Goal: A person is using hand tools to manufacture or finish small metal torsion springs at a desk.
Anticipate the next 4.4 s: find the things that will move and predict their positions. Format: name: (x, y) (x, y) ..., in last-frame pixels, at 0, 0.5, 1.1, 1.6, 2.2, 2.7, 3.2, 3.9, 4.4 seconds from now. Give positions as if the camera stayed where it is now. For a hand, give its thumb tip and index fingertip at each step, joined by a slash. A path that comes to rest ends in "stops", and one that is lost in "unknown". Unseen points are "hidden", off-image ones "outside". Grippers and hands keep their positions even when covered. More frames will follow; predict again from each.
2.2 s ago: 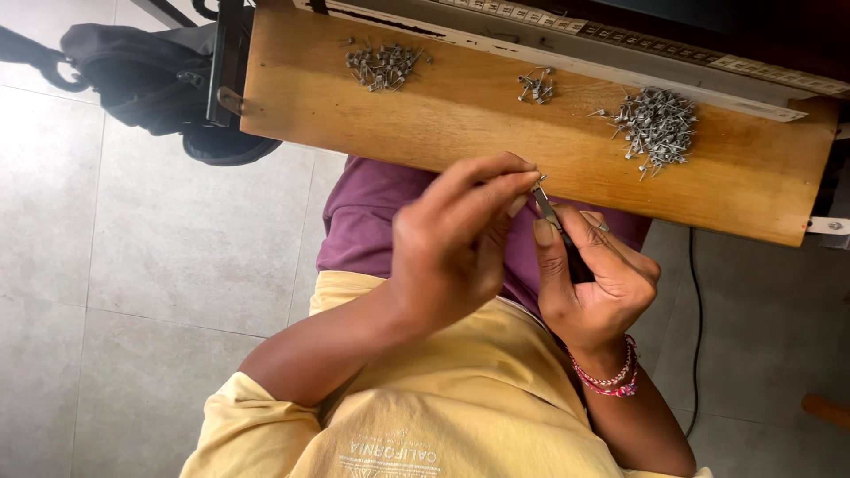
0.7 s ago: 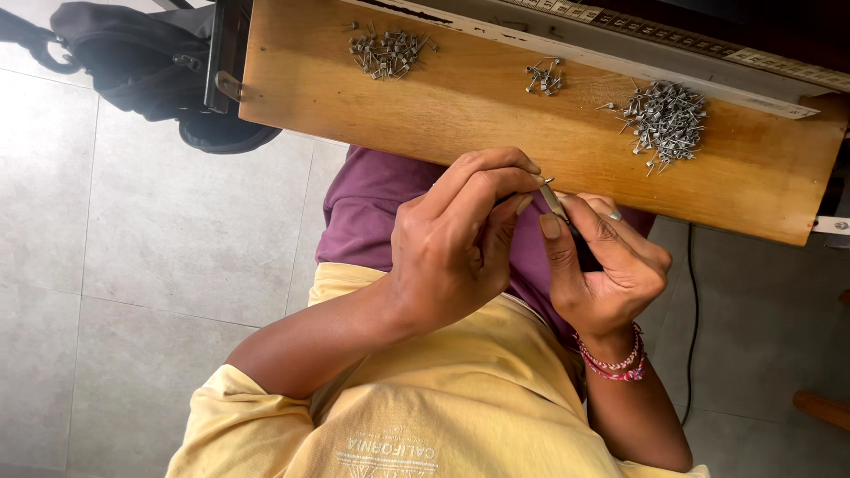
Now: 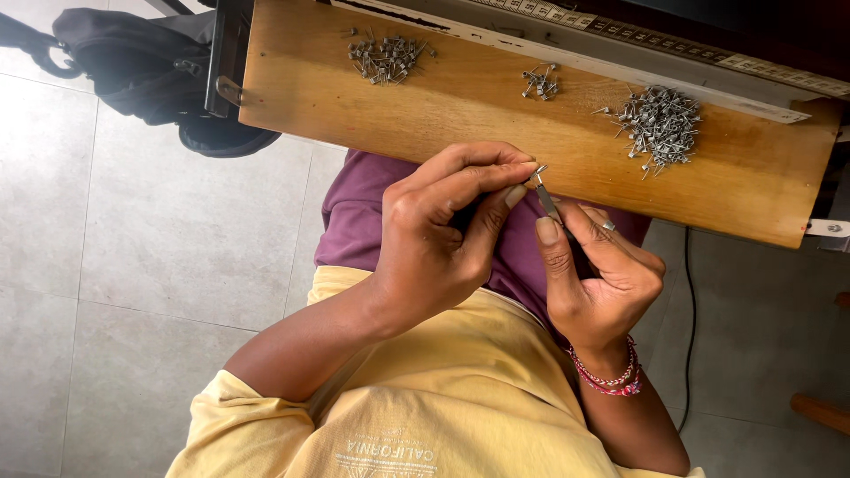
black-handled pliers: (564, 232) (561, 235) (562, 238) (567, 238) (564, 236) (569, 235) (575, 271) (550, 295) (550, 295)
small metal torsion spring: (539, 171) (541, 178) (542, 181) (539, 170) (544, 174) (545, 176) (525, 160) (508, 132) (493, 110)
thin black rod tool: (475, 206) (524, 186) hidden hidden (488, 201) (488, 200) (507, 170) (497, 148) (482, 126)
left hand: (517, 185)/(533, 170) (522, 173)/(523, 180) (529, 188)/(529, 182) (517, 186)/(528, 172) (512, 191)/(534, 179) (511, 189)/(530, 176) (504, 179)/(509, 164) (492, 163)/(490, 154) (480, 142)/(477, 131)
right hand: (548, 220)/(551, 200) (549, 228)/(556, 209) (551, 234)/(560, 214) (554, 228)/(541, 221) (546, 227)/(534, 222) (555, 220)/(542, 211) (565, 259)/(566, 239) (574, 264)/(585, 239) unknown

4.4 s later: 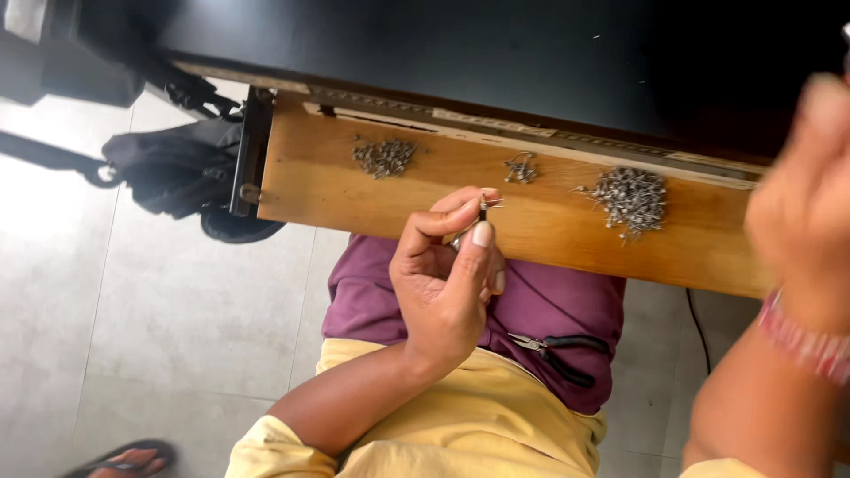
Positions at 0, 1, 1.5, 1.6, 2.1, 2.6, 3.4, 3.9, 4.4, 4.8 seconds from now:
black-handled pliers: (558, 352) (558, 352) (558, 352) (558, 352) (558, 352) (616, 342) (529, 180) (585, 192) (552, 197) (562, 198)
orange-handled scissors: hidden (557, 299) (700, 254) (844, 130) hidden hidden hidden hidden hidden hidden
small metal torsion spring: (490, 203) (540, 228) (542, 235) (548, 248) hidden hidden hidden hidden hidden hidden
thin black rod tool: (482, 216) (531, 241) (529, 246) (530, 256) hidden hidden hidden hidden hidden hidden
left hand: (481, 229)/(478, 221) (526, 258)/(521, 248) (523, 262)/(519, 251) (522, 266)/(525, 253) (429, 215)/(447, 201) (388, 234)/(429, 189) (415, 221)/(434, 176) (484, 203)/(488, 176) (470, 198)/(475, 171) (487, 200)/(497, 167)

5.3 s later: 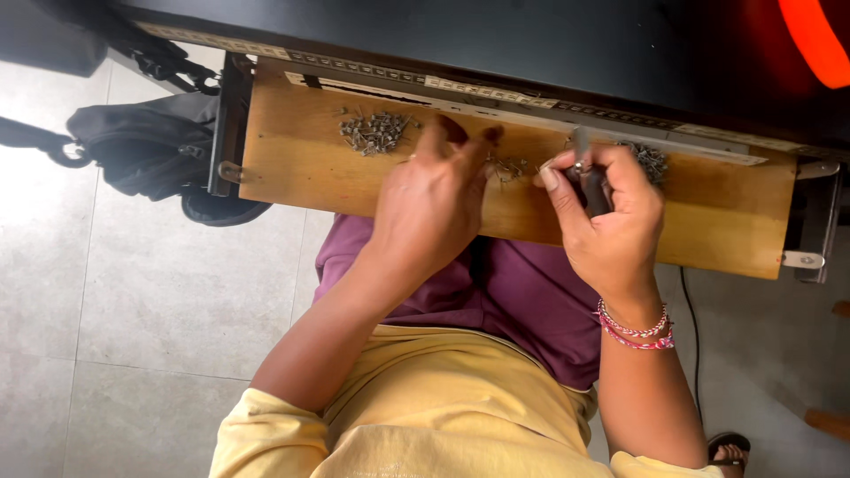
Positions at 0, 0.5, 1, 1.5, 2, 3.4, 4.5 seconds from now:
black-handled pliers: (588, 179) (609, 215) (625, 229) (591, 255) (559, 281) (534, 274) (546, 281)
small metal torsion spring: hidden (554, 237) (547, 248) (530, 243) (510, 230) (513, 217) (513, 223)
thin black rod tool: hidden (482, 245) (492, 263) (483, 257) (496, 238) (502, 231) (470, 254)
left hand: (480, 161)/(497, 138) (512, 245)/(521, 231) (532, 254)/(536, 248) (517, 252)/(518, 236) (494, 245)/(498, 234) (498, 243)/(503, 221) (490, 252)/(505, 227)
right hand: (548, 171)/(561, 165) (558, 239)/(583, 210) (561, 251)/(597, 227) (579, 267)/(561, 239) (533, 264)/(537, 243) (524, 267)/(509, 246) (526, 268)/(527, 245)

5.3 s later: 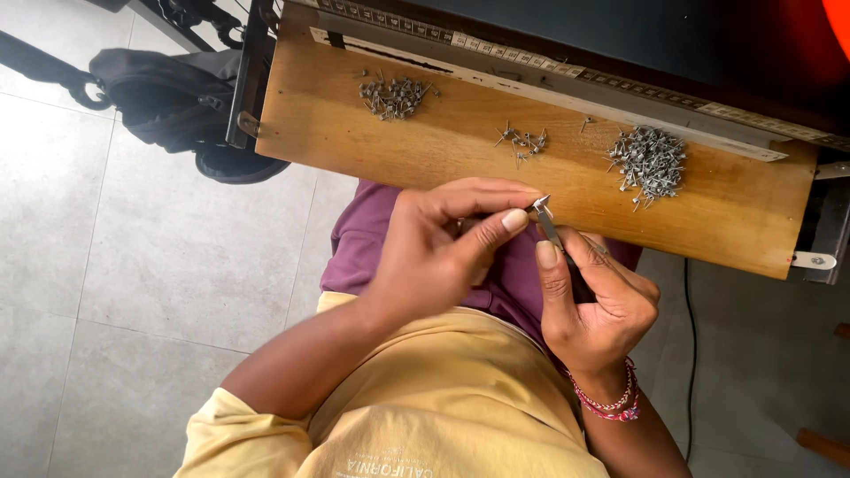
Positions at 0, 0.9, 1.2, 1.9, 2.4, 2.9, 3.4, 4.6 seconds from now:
thin black rod tool: (529, 210) (521, 211) (506, 217) (470, 229) (475, 226) hidden hidden (483, 223)
left hand: (519, 213)/(535, 202) (518, 220)/(523, 210) (496, 213)/(521, 206) (510, 211)/(523, 198) (516, 214)/(526, 203) (519, 204)/(527, 209) (522, 214)/(524, 208) (521, 212)/(535, 202)

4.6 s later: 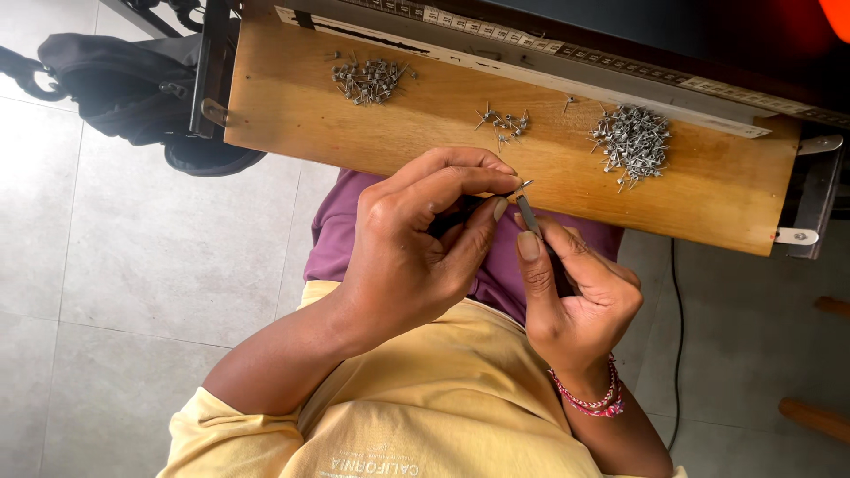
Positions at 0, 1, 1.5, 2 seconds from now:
black-handled pliers: (542, 244) (549, 186) (558, 184) (558, 184)
small metal torsion spring: (525, 185) (454, 132) (459, 140) (465, 130)
thin black rod tool: (462, 211) (445, 146) (450, 152) (457, 145)
left hand: (501, 199)/(515, 188) (441, 163)/(440, 152) (448, 171)/(445, 169) (454, 165)/(453, 153)
right hand: (527, 239)/(522, 221) (539, 178)/(542, 161) (611, 150)/(622, 130) unknown

